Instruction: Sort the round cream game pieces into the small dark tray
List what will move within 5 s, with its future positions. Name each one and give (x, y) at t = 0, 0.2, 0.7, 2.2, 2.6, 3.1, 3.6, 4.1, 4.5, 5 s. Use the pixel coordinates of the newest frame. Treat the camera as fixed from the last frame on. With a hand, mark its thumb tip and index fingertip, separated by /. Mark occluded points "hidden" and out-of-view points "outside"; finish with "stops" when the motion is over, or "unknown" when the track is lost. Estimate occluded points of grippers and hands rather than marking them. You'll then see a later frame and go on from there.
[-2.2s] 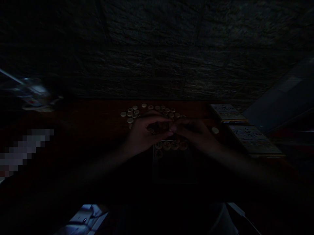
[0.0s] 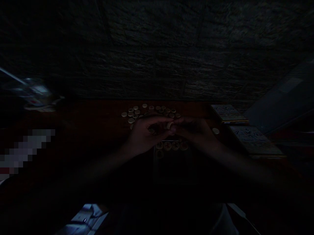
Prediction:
round cream game piece: (170, 125) (170, 124) (170, 125) (173, 128) (172, 125) (170, 126) (172, 124) (168, 136) (160, 154) (160, 154)
left hand: (172, 131)/(173, 121) (171, 130)/(173, 118) (170, 129)/(175, 120) (172, 136)/(178, 123) (172, 130)/(174, 122) (171, 128)/(169, 122) (170, 129)/(172, 122) (164, 121)/(165, 129) (163, 119)/(165, 126) (163, 118)/(165, 127)
right hand: (171, 128)/(170, 128) (174, 125)/(172, 126) (170, 129)/(171, 128) (171, 131)/(171, 132) (172, 127)/(169, 128) (171, 130)/(171, 123) (173, 131)/(171, 122) (171, 144)/(168, 136) (165, 156)/(160, 154) (165, 156)/(161, 157)

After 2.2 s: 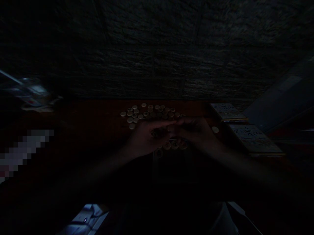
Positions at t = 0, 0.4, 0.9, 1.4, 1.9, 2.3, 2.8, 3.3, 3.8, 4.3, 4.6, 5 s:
round cream game piece: (172, 127) (171, 124) (169, 125) (171, 123) (167, 135) (160, 153) stops
left hand: (171, 135)/(177, 122) (171, 129)/(173, 121) (170, 128)/(168, 122) (169, 128)/(171, 122) (163, 120)/(164, 128) (162, 118)/(164, 125) (162, 117)/(164, 126) (159, 114)/(163, 123) (138, 104)/(143, 109) (141, 109)/(132, 117) stops
right hand: (170, 130)/(170, 131) (170, 126)/(168, 127) (170, 129)/(170, 122) (172, 130)/(170, 121) (170, 143)/(167, 135) (164, 156)/(159, 153) (164, 155)/(161, 156) (164, 155)/(159, 154) (183, 117)/(178, 117) (184, 116)/(178, 112) (182, 118)/(176, 115) (180, 119)/(176, 117)

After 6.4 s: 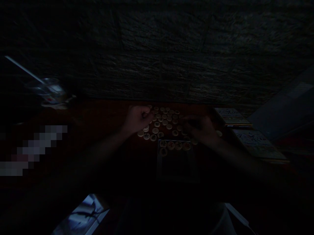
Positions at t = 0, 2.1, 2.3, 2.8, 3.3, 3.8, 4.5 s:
left hand: (151, 113)/(143, 120) (163, 118)/(156, 123) (163, 119)/(156, 124) (165, 123)/(162, 125) (159, 125)/(162, 128) (159, 126)/(162, 128) (155, 116)/(157, 117)

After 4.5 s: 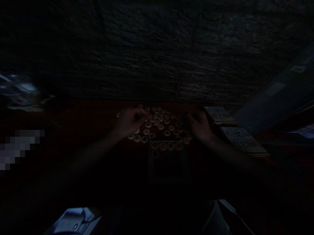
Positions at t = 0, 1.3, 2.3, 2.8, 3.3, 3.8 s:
left hand: (145, 116)/(148, 117) (149, 122)/(151, 124) (160, 131)/(166, 131) (159, 131)/(163, 130) (161, 133)/(165, 133) (158, 126)/(162, 123)
right hand: (184, 113)/(185, 122) (182, 116)/(179, 122) (172, 128)/(166, 131) (177, 123)/(170, 126) stops

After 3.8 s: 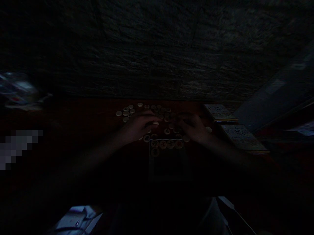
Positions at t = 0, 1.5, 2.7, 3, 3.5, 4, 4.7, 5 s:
round cream game piece: (156, 123) (153, 114) (157, 130) stops
round cream game piece: (171, 126) (171, 126) (171, 126) (171, 126) (166, 125) (160, 125) (163, 118) (165, 119)
left hand: (158, 124)/(162, 121) (158, 117)/(158, 113) (160, 128)/(161, 130) (148, 111)/(148, 114) (146, 111)/(150, 111) (144, 110)/(148, 111) (163, 116)/(164, 115) (164, 120)/(166, 117)
right hand: (175, 120)/(170, 124) (175, 121)/(171, 126) (185, 112)/(180, 111) (180, 120)/(173, 117) (164, 116)/(159, 111) (166, 124)/(157, 124) (164, 122)/(161, 113) (165, 123)/(163, 117)

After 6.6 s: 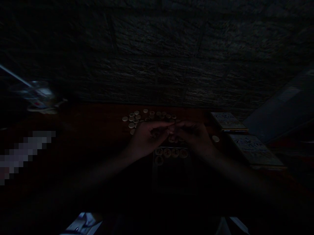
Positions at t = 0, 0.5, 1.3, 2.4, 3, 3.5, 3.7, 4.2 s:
right hand: (170, 129)/(170, 130) (171, 128)/(170, 132) (172, 129)/(170, 129) (173, 136)/(172, 127) (173, 137)/(170, 126) stops

